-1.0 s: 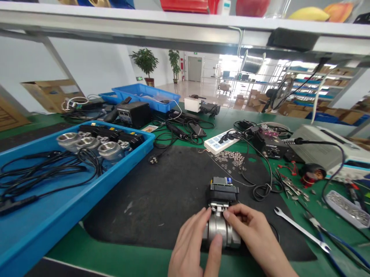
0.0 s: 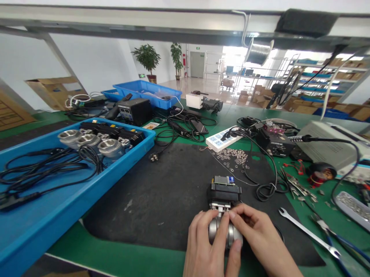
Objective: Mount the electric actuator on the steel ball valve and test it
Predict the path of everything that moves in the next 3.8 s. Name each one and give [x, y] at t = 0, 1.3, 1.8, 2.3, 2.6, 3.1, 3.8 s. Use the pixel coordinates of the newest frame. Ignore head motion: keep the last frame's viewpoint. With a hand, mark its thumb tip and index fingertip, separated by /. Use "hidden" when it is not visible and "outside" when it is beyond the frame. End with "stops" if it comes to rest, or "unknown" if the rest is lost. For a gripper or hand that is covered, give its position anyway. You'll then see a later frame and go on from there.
right hand: [228, 214]/[227, 221] [228, 217]/[225, 216] [226, 213]/[225, 222] [229, 211]/[227, 220] [231, 211]/[229, 219] [235, 208]/[233, 217] [285, 207]/[282, 204]

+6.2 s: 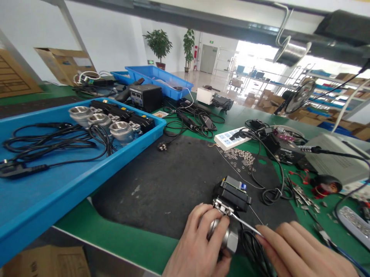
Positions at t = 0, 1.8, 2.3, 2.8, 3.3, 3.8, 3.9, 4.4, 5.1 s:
steel ball valve with black electric actuator: [228, 211] [229, 211] [227, 213] [229, 213] [224, 220] [232, 242] [231, 245] [229, 211] [231, 244]
silver open-end wrench: hidden hidden hidden [279, 230] [213, 198] [225, 205] [228, 207] [241, 215] hidden
left hand: [218, 243]/[230, 220] [217, 247]/[229, 222] [213, 216]/[212, 210] [214, 211]/[215, 213] [216, 218]/[218, 216] [218, 224]/[218, 210] [218, 222]/[220, 210] [215, 218]/[219, 210] [253, 273]/[227, 213]

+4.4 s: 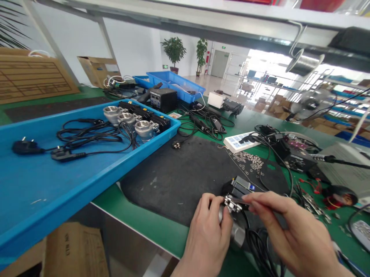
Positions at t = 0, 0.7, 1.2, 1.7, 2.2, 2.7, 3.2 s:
steel ball valve with black electric actuator: [237, 205] [238, 234] [241, 201] [237, 204] [235, 229] [245, 196] [243, 196]
silver open-end wrench: [250, 205] hidden hidden [269, 203] [236, 187] [212, 176] [216, 176]
left hand: [225, 210]/[228, 203] [257, 262]/[235, 207] [229, 220]/[232, 209] [241, 261]/[229, 207] [234, 252]/[232, 207] [224, 217]/[228, 207] [229, 229]/[233, 209]
right hand: [255, 205]/[248, 198] [219, 189]/[218, 190] [252, 211]/[244, 215] [267, 205]/[266, 194] [202, 180]/[196, 175] [200, 173]/[201, 183] [207, 175]/[210, 186]

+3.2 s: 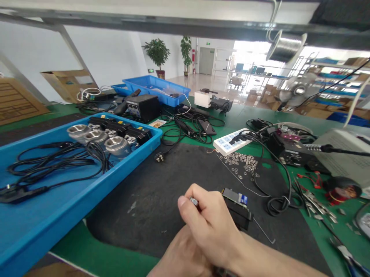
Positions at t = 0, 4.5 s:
steel ball valve with black electric actuator: [236, 212] [229, 198]
silver open-end wrench: [194, 203] [292, 240]
left hand: [224, 259]/[226, 232] [232, 204]/[224, 170]

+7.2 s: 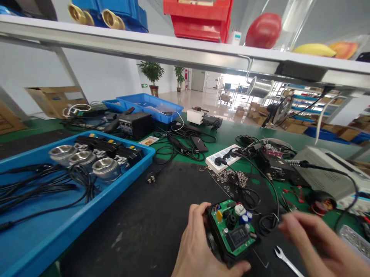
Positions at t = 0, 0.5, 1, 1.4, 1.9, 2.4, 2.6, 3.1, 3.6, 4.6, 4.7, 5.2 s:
steel ball valve with black electric actuator: [231, 231] [257, 252] [236, 223] [237, 230] [252, 247] [250, 247] [249, 248] [248, 249] [248, 248] [246, 250] [247, 251] [235, 256]
left hand: [237, 262]/[210, 205] outside/[233, 235] [243, 218]/[230, 200] [246, 237]/[231, 205] outside/[242, 222] outside/[239, 223] outside/[238, 222] outside/[237, 226] outside/[237, 225] outside/[236, 226] outside/[237, 225] [216, 274]/[232, 263]
right hand: [277, 223]/[278, 215] outside/[260, 243] [255, 222]/[248, 212] [269, 232]/[268, 220] [275, 256]/[270, 242] [268, 252]/[263, 247] [270, 256]/[261, 248] [267, 253]/[260, 255] [268, 256]/[258, 248] [275, 274]/[266, 227] outside/[268, 213] [233, 276]/[242, 214]

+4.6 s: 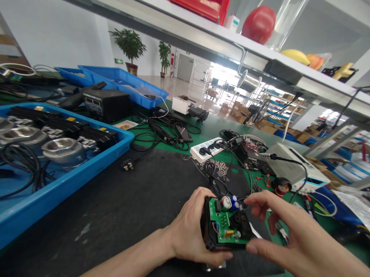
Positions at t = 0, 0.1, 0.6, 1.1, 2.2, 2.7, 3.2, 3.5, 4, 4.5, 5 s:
steel ball valve with black electric actuator: [227, 225] [227, 226] [217, 231] [223, 232] [230, 233] [232, 240] [232, 242] stops
left hand: [228, 260]/[219, 206] [227, 263]/[220, 205] [201, 247]/[217, 234] [210, 242]/[224, 236] [225, 239]/[229, 234] [235, 235]/[232, 228] [230, 234]/[227, 227] [231, 236]/[228, 230] [230, 236]/[229, 228] [228, 234]/[228, 229] [228, 233]/[225, 226]
right hand: [249, 240]/[244, 205] [244, 250]/[246, 194] [214, 249]/[224, 197] [219, 250]/[229, 200] [222, 252]/[231, 201] [223, 252]/[231, 201] stops

